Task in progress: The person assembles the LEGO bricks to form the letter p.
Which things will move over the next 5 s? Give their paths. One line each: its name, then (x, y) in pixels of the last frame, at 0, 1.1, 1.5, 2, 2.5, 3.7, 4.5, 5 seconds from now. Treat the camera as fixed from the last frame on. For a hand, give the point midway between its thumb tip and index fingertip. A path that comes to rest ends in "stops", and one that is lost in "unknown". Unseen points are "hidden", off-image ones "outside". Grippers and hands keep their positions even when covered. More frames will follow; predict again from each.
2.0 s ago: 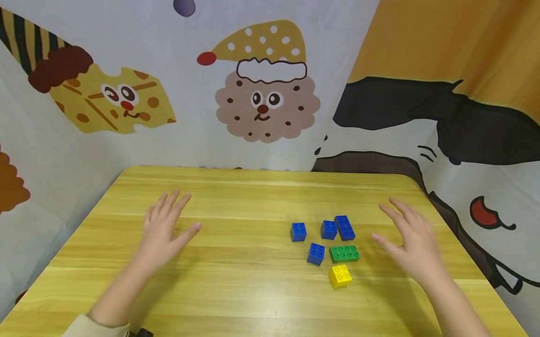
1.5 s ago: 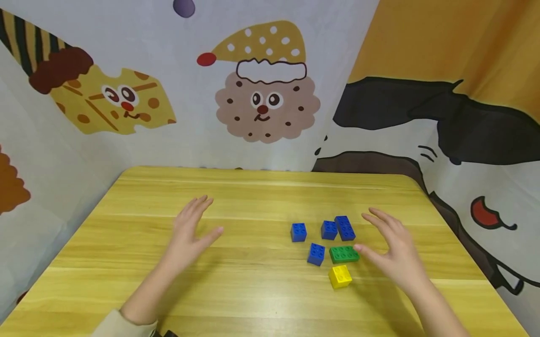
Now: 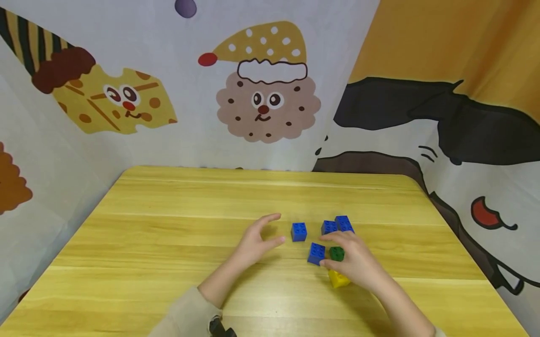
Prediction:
blue square brick: (299, 232) (299, 232) (299, 232) (294, 235) (285, 240) (272, 258) (269, 262) (270, 265)
blue square brick: (316, 254) (316, 254) (316, 254) (315, 249) (311, 247) (288, 245) (276, 249) (273, 251)
left hand: (285, 227) (299, 230) (299, 230) (294, 233) (286, 238) (272, 257) (270, 261) (269, 261)
right hand: (321, 252) (319, 253) (319, 254) (320, 249) (317, 248) (293, 246) (279, 250) (276, 253)

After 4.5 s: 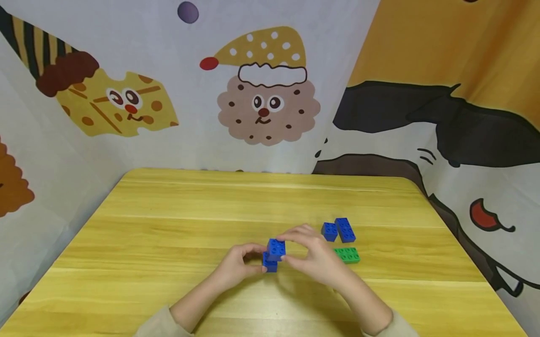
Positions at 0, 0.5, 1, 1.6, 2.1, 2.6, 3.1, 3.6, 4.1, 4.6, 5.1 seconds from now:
right hand: (280, 251) (276, 254) (275, 255) (274, 255) (273, 255) (274, 255) (275, 254) (297, 249) (322, 248) (341, 249) (345, 253)

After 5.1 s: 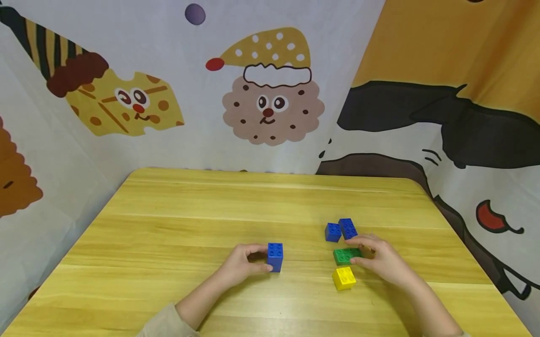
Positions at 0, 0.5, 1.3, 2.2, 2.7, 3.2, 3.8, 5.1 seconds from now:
flat green rectangular brick: (348, 256) (347, 256) (347, 249) (329, 245) (311, 246) (295, 246) (285, 248) (283, 248)
right hand: (349, 253) (349, 256) (348, 250) (330, 247) (310, 248) (293, 247) (283, 250) (279, 251)

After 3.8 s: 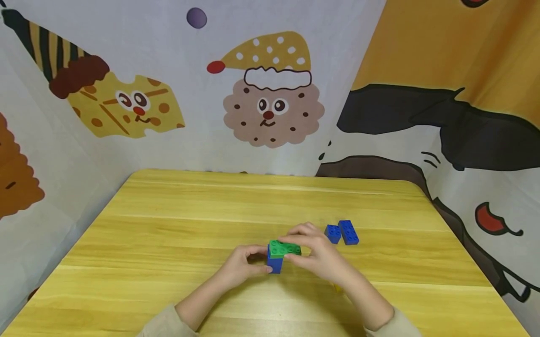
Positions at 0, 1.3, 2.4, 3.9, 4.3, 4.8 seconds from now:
right hand: (283, 251) (279, 253) (279, 252) (331, 230) (336, 230) (335, 232)

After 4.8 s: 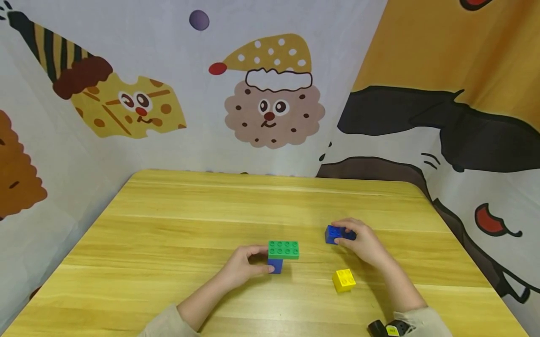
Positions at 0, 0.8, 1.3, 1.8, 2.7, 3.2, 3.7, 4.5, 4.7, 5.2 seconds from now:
blue square brick: (333, 234) (334, 233) (333, 228) (328, 227) (313, 234) (300, 239) (289, 240) (279, 242) stops
right hand: (335, 233) (336, 230) (335, 227) (330, 226) (316, 234) (303, 239) (290, 239) (279, 241) stops

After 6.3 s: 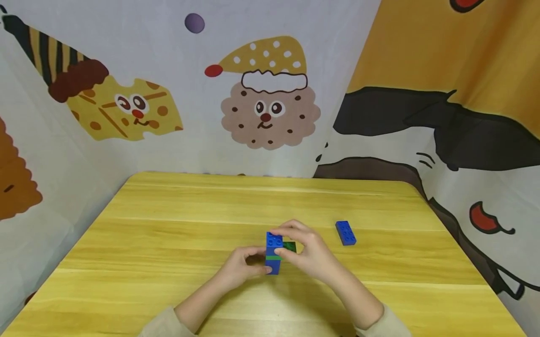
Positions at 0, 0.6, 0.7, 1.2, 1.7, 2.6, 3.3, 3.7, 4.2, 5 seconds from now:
yellow square brick: (339, 283) (339, 283) (339, 283) (339, 283) (339, 283) (339, 283) (341, 281) (339, 277) (340, 265) (331, 248)
left hand: (274, 262) (273, 262) (274, 262) (273, 263) (274, 262) (273, 263) (274, 262) (273, 263) (274, 262) (274, 249)
right hand: (273, 243) (284, 244) (288, 245) (309, 252) (324, 259) (341, 278) (341, 280) (340, 277) (339, 265) (331, 249)

